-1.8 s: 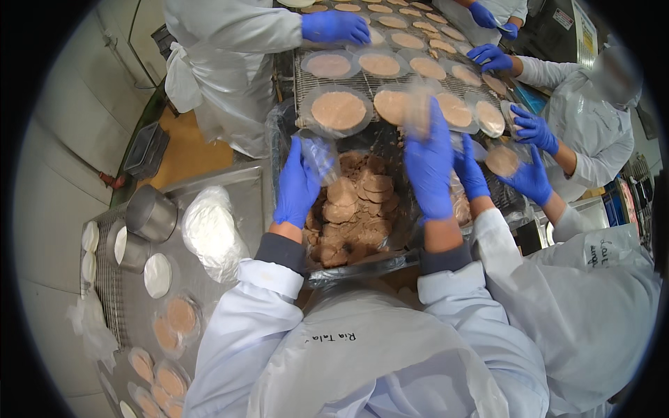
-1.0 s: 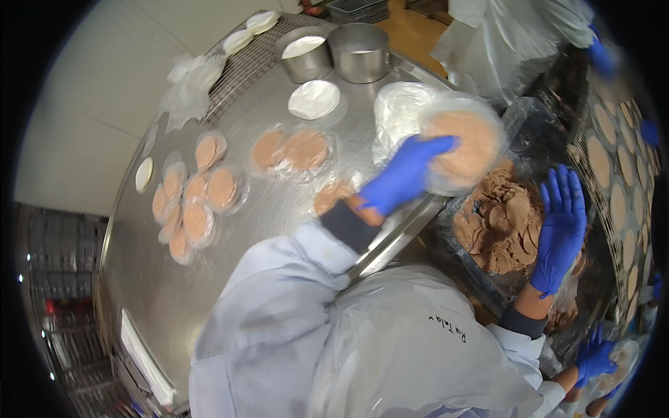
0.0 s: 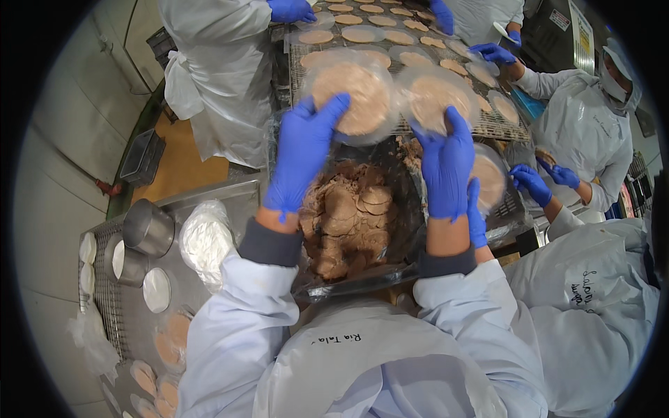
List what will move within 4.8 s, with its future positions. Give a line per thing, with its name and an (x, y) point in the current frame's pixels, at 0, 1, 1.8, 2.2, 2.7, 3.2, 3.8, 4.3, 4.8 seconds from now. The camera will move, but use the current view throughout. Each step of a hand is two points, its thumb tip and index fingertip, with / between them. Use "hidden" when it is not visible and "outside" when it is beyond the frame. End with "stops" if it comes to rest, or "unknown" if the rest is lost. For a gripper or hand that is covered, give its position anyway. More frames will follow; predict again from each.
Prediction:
stack of patties on plastic sheets: (350, 97) (346, 194) (340, 117) (334, 161) (191, 388) stops
stack of patties on plastic sheets: hidden (364, 126) (364, 126) (365, 148) (326, 175) (402, 144) (298, 188) (336, 143) (210, 235)
round patty on plastic sheet: hidden hidden (303, 110) (303, 110) (303, 110) (340, 148) hidden hidden hidden
round patty on plastic sheet: hidden hidden hidden hidden (386, 101) (386, 101) (386, 101) (399, 127) hidden
left hand: (346, 102)/(343, 93) (314, 212)/(320, 187) (294, 163)/(304, 152) (324, 162)/(331, 149) (225, 299)/(217, 286) (330, 149)/(333, 141) (270, 174)/(297, 167) (338, 142)/(342, 135) (206, 229)/(207, 213)
right hand: (448, 110)/(447, 99) (383, 176)/(347, 174) (406, 141)/(391, 138) (401, 139)/(394, 131) (359, 155)/(348, 152) (413, 149)/(408, 142) (417, 134)/(407, 125) (423, 133)/(409, 122) (283, 169)/(276, 152)

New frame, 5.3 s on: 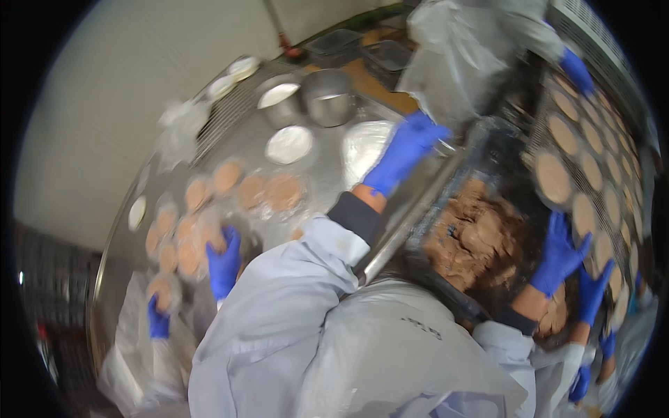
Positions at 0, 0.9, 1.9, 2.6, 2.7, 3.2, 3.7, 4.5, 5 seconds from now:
stack of patties on plastic sheets: hidden (583, 197) (578, 173) (553, 179) (550, 189) (277, 167) (192, 267) hidden hidden
stack of patties on plastic sheets: hidden hidden hidden (565, 213) (569, 223) (554, 232) (567, 213) (467, 180) (503, 180)
round patty on plastic sheet: hidden hidden hidden (557, 146) (557, 146) (557, 146) (542, 180) hidden hidden
round patty on plastic sheet: hidden hidden hidden hidden hidden hidden (580, 165) (580, 165) (569, 219)
left hand: (439, 132)/(438, 125) (522, 171)/(513, 164) (368, 197)/(363, 196) (523, 166)/(531, 157) (542, 204)/(536, 168) (267, 169)/(282, 162) (507, 187)/(511, 166) (449, 151)/(470, 164) (498, 174)/(502, 169)
right hand: (587, 230)/(573, 212) (595, 249)/(590, 234) (596, 183)/(578, 154) (577, 234)/(572, 217) (579, 241)/(574, 222) (556, 243)/(554, 230) (582, 224)/(574, 202) (572, 239)/(571, 228) (579, 231)/(574, 217)

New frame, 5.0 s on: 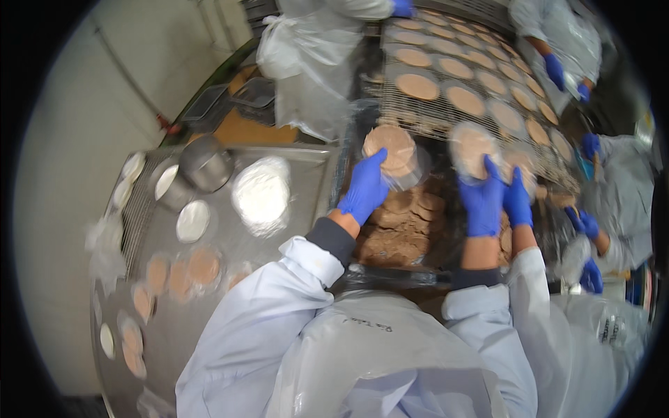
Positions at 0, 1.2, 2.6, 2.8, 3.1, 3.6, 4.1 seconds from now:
stack of patties on plastic sheets: (465, 100) (466, 161) (414, 185) (403, 172) (409, 105) (402, 142) (179, 275)
round patty on plastic sheet: (417, 86) (411, 140) hidden hidden hidden hidden hidden
stack of patties on plastic sheets: hidden hidden hidden hidden (465, 87) (470, 151) (442, 171)
left hand: (381, 149)/(386, 142) (404, 141)/(403, 138) (389, 164)/(386, 155) (282, 214)/(280, 206) (288, 193)/(290, 194) (404, 140)/(409, 128) (180, 272)/(185, 261)
right hand: (488, 154)/(479, 145) (473, 164)/(471, 155) (451, 181)/(427, 167) (421, 168)/(413, 154) (443, 113)/(452, 106) (480, 160)/(475, 150) (454, 174)/(447, 165)

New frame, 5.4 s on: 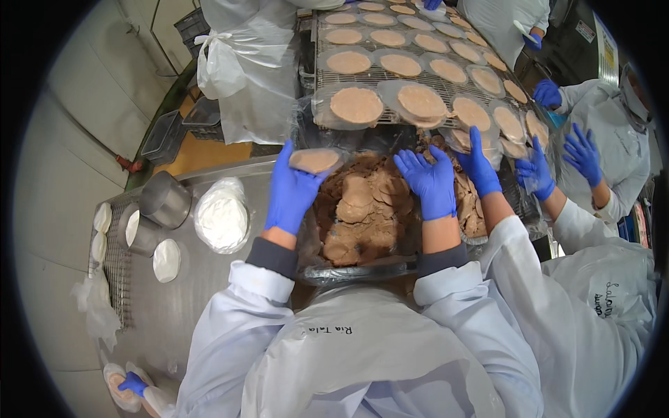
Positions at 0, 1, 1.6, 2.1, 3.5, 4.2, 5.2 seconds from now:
stack of patties on plastic sheets: (315, 160) (185, 245) (151, 357) stops
stack of patties on plastic sheets: (400, 65) (400, 65) (425, 133) (328, 181) (344, 168) (156, 292) (163, 332)
round patty on plastic sheet: (348, 63) (348, 63) (353, 133) hidden hidden hidden hidden
stack of patties on plastic sheets: hidden hidden hidden hidden (418, 104) (401, 163) (429, 142)
round patty on plastic sheet: hidden hidden hidden hidden (353, 73) (353, 73) (356, 145)
left hand: (293, 143)/(315, 140) (187, 251)/(190, 239) (342, 133)/(345, 126) (244, 243)/(243, 236) (324, 149)/(346, 148) (178, 289)/(168, 286) (337, 145)/(348, 135)
right hand: (437, 142)/(420, 147) (387, 132)/(373, 132) (429, 136)/(423, 125) (376, 158)/(336, 164) (469, 126)/(446, 121) (418, 154)/(403, 149) (443, 134)/(438, 123)

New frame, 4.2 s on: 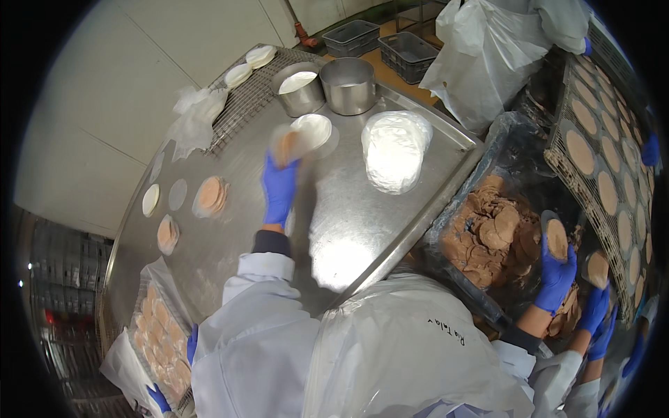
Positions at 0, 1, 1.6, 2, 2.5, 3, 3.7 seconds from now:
stack of patties on plastic sheets: (286, 146) (257, 182) stops
stack of patties on plastic sheets: (556, 238) (593, 248) (527, 186) (564, 191) (456, 157) (223, 243) (223, 243)
round patty on plastic sheet: (580, 152) (552, 198) hidden hidden hidden hidden hidden
round patty on plastic sheet: hidden (612, 194) (612, 194) (594, 232) hidden hidden hidden
left hand: (307, 161)/(299, 151) (544, 184)/(550, 183) (502, 157)/(511, 162) (540, 178)/(543, 177) (402, 143)/(407, 135) (497, 152)/(502, 149) (563, 124)/(556, 113)
right hand: (569, 243)/(561, 228) (601, 251)/(602, 239) (580, 233)/(568, 219) (603, 249)/(597, 237) (543, 180)/(540, 166) (596, 229)/(585, 208) (609, 248)/(604, 233)

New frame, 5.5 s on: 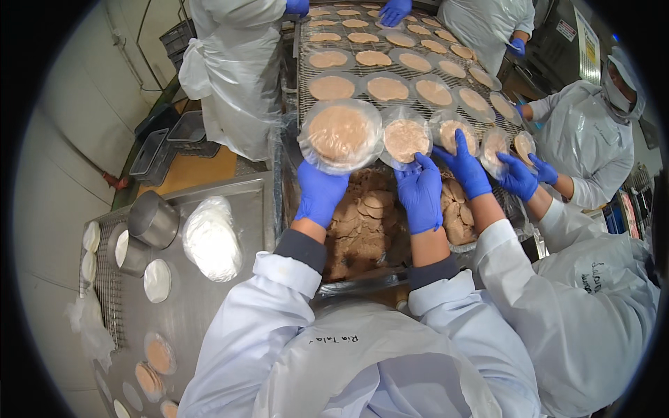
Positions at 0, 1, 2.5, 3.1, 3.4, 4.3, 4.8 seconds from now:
stack of patties on plastic sheets: (339, 134) (164, 398) stops
stack of patties on plastic sheets: hidden (402, 132) (312, 201) (169, 337) (169, 341) (170, 347) (166, 339)
round patty on plastic sheet: hidden (382, 83) (430, 129) hidden hidden hidden hidden
left hand: (325, 149)/(332, 133) (229, 217)/(223, 203) (301, 185)/(311, 176) (165, 319)/(148, 319) (232, 260)/(229, 250) (185, 333)/(175, 329) (215, 298)/(206, 288)
right hand: (419, 150)/(416, 142) (422, 136)/(401, 129) (432, 136)/(430, 124) (276, 214)/(271, 200) (288, 210)/(281, 197) (329, 183)/(323, 173) (347, 180)/(337, 174)

